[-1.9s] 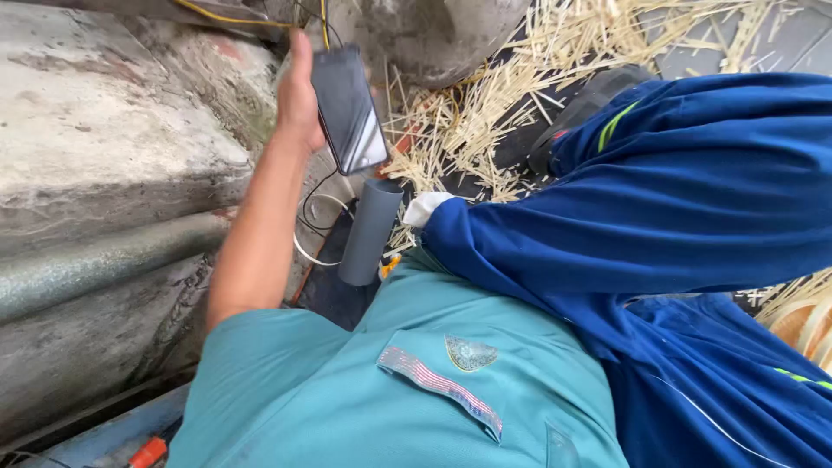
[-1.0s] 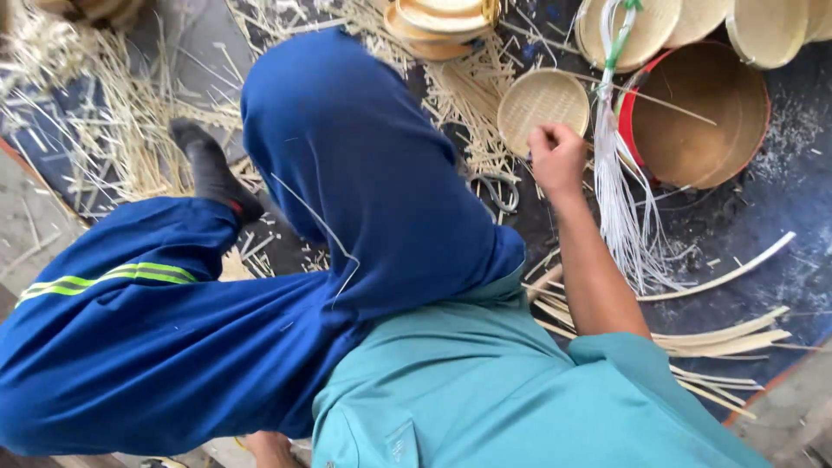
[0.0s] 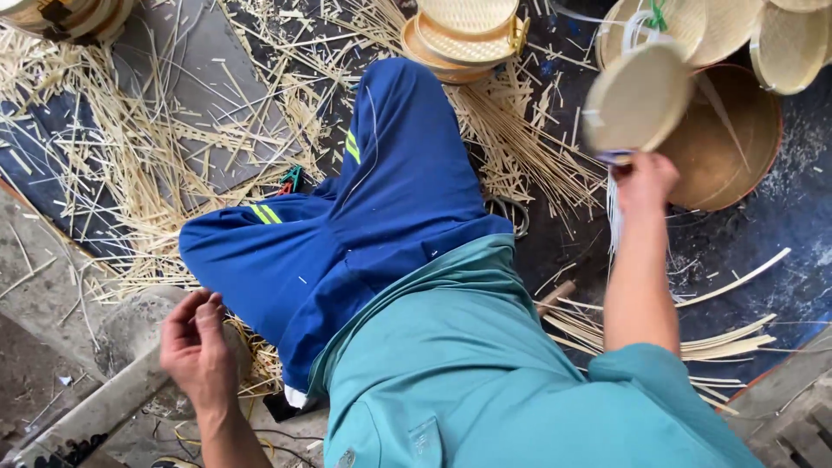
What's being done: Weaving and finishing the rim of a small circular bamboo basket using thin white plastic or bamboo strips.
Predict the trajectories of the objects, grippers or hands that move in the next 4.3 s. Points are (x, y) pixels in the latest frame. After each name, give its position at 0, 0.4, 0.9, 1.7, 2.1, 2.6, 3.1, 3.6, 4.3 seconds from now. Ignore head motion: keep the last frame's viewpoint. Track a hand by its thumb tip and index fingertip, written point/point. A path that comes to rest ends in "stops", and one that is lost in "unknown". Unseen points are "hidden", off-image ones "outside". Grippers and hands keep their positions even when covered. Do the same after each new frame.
small round bamboo basket with purple clip: (637, 101) (438, 177) (330, 300) (339, 298) (334, 301) (332, 302) (323, 291) (324, 284) (336, 276)
thin white binding strip: hidden hidden (296, 216) (266, 233) (269, 232) (273, 238) (256, 252) (267, 248) (287, 216)
left hand: (210, 305)/(203, 295) (282, 282)/(271, 244) (284, 276)/(294, 256) (294, 269)/(306, 252) (295, 270)/(306, 249) (288, 275)/(301, 257) (284, 281)/(283, 266) (287, 277)/(291, 260) (297, 255)/(305, 238)
right hand: (635, 148)/(637, 146) (522, 150)/(520, 139) (355, 234)/(339, 216) (336, 221)/(346, 215) (326, 215)/(330, 211) (326, 228)/(338, 224) (312, 264)/(304, 267) (309, 247)/(307, 254) (315, 231)/(309, 228)

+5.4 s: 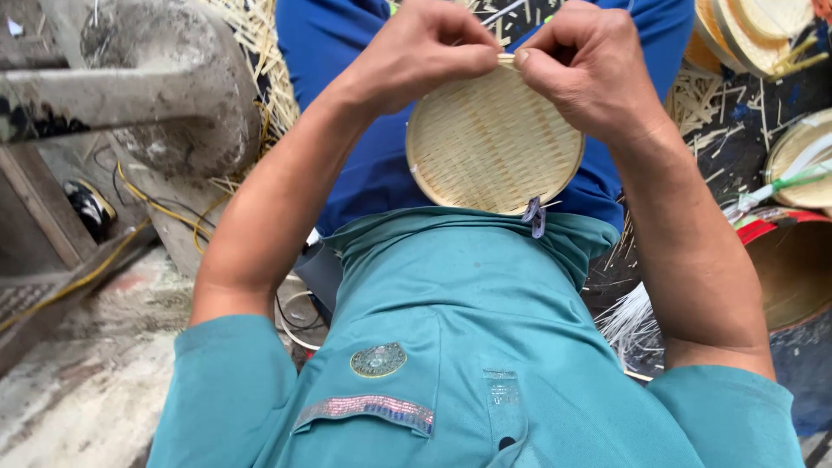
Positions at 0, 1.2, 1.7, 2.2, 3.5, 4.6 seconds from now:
small round bamboo basket with purple clip: (495, 138) (484, 137) (479, 134) (487, 131) (478, 137) (477, 133)
thin white binding strip: (501, 16) (497, 1) outside (512, 189) (423, 105) (395, 104)
left hand: (490, 53)/(494, 50) (480, 53)/(477, 55) (465, 55)/(464, 59) (475, 49)/(453, 13) (470, 65)/(476, 63) (472, 62)/(474, 59)
right hand: (528, 58)/(534, 66) (509, 35)/(510, 33) unknown

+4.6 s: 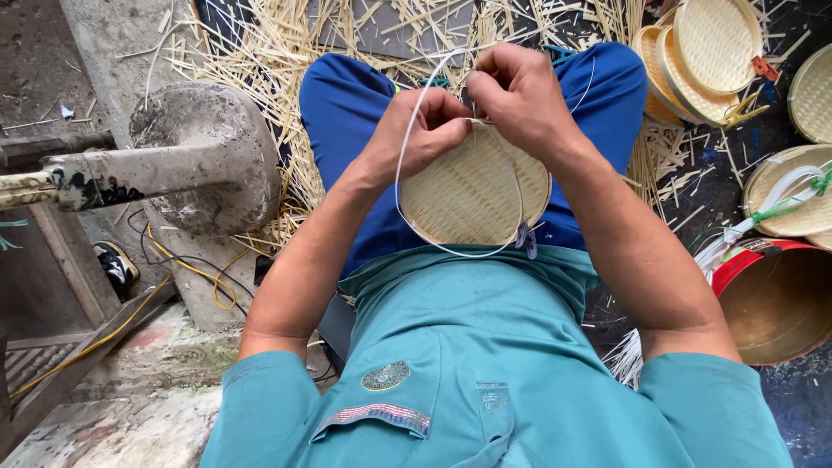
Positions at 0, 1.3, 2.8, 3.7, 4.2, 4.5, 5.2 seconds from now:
small round bamboo basket with purple clip: (473, 185) (470, 177) (479, 194) (458, 176) (460, 175) (460, 175) (443, 157)
thin white binding strip: (403, 162) (456, 186) (410, 173) (391, 184) (446, 203) (397, 199) (435, 189)
left hand: (466, 129)/(468, 126) (448, 133)/(456, 114) (474, 152)/(481, 133) (439, 127)/(449, 109) (444, 128)/(450, 110) (447, 129)/(449, 109) (397, 103)/(402, 93)
right hand: (473, 78)/(477, 88) (465, 153)/(469, 133) (492, 110)/(495, 105) (466, 147)/(469, 132) (463, 144)/(467, 131) (476, 148)/(476, 146) (516, 302)/(535, 295)

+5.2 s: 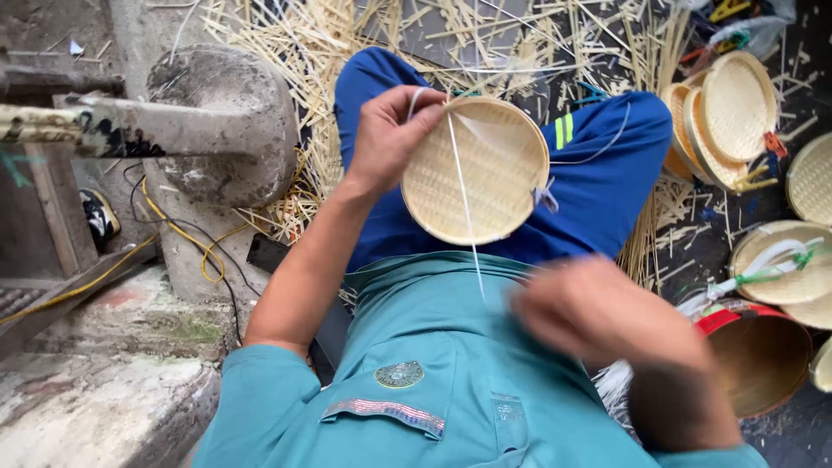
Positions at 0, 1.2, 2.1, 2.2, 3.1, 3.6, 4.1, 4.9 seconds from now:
small round bamboo basket with purple clip: (474, 170) (499, 220) (489, 216) stops
thin white binding strip: (465, 202) (440, 194) (480, 203) (483, 200) (490, 199) (491, 202) (492, 207) (483, 210)
left hand: (441, 110)/(446, 101) (521, 166)/(509, 97) (502, 153)/(500, 141) (498, 154)/(498, 146) (506, 160)/(509, 148) (484, 162)/(505, 141) (485, 161)/(506, 146) (491, 166)/(516, 143)
right hand: (530, 326)/(548, 322) (528, 158)/(505, 131) (518, 186)/(524, 182) (531, 183)/(541, 185) (527, 156)/(527, 152) (526, 161)/(525, 147) (522, 166)/(521, 146) (521, 174)/(523, 165)

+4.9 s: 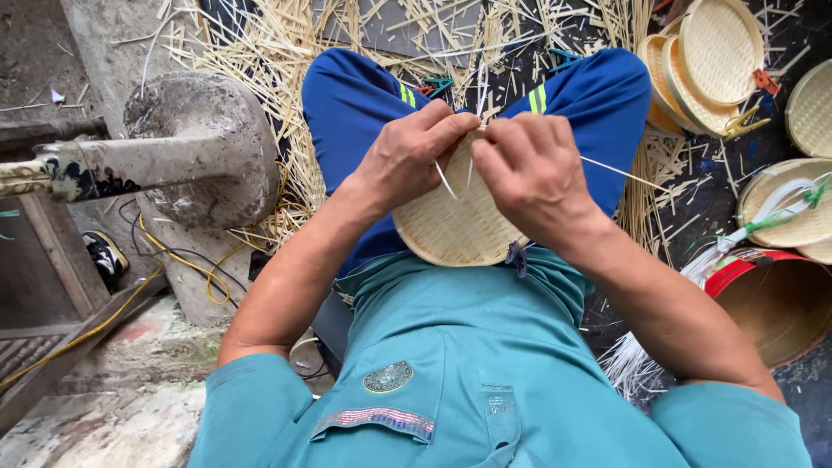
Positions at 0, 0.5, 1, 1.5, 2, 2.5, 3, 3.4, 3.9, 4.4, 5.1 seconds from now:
small round bamboo basket with purple clip: (464, 199) (465, 201) (470, 209) (483, 209) (469, 206) (469, 204) (476, 177) (469, 185) (465, 193) (463, 196) (461, 201)
thin white binding strip: (455, 192) (476, 182) (507, 172) (525, 87) (530, 103) (484, 127) (427, 56) (448, 109) (459, 105) (456, 104) (451, 105)
left hand: (458, 145)/(476, 117) (467, 141)/(474, 121) (479, 151)/(471, 130) (503, 167)/(512, 135) (468, 154)/(470, 136) (460, 157)/(474, 138) (430, 138)/(437, 115) (437, 135)/(448, 130) (438, 140)/(458, 127) (442, 139)/(459, 136) (442, 145)/(453, 145)
right hand: (486, 149)/(486, 139) (480, 235)/(478, 235) (485, 148)/(482, 126) (505, 132)/(500, 135) (617, 52)/(614, 61) (497, 120)/(504, 122) (523, 112)/(514, 103) (499, 110)/(507, 103) (490, 131)/(506, 130) (479, 135)/(479, 127) (470, 143)/(474, 138)

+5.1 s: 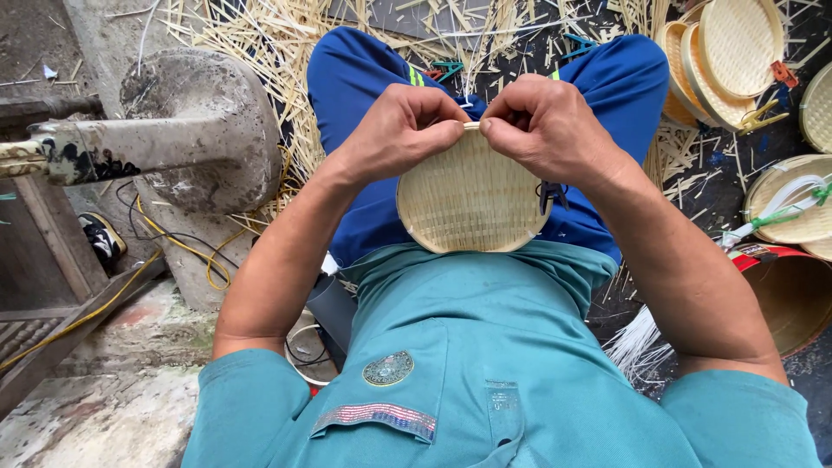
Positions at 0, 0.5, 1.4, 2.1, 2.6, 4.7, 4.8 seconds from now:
small round bamboo basket with purple clip: (473, 189) (468, 183) (473, 181) (473, 180) (491, 185) (480, 171) (478, 171)
thin white binding strip: (468, 86) (463, 80) (441, 103) (446, 108) (477, 82) (598, 86) (612, 96)
left hand: (457, 128)/(468, 129) (455, 116)/(457, 120) (442, 152)/(454, 146) (445, 152)/(454, 145) (475, 127)/(488, 121) (461, 99)/(448, 104) (461, 99)/(449, 102)
right hand: (486, 127)/(490, 123) (484, 131)/(487, 104) (474, 139)/(460, 142) (479, 138)/(466, 143) (519, 122)/(524, 107) (826, 107)/(807, 124) (788, 125)/(783, 126)

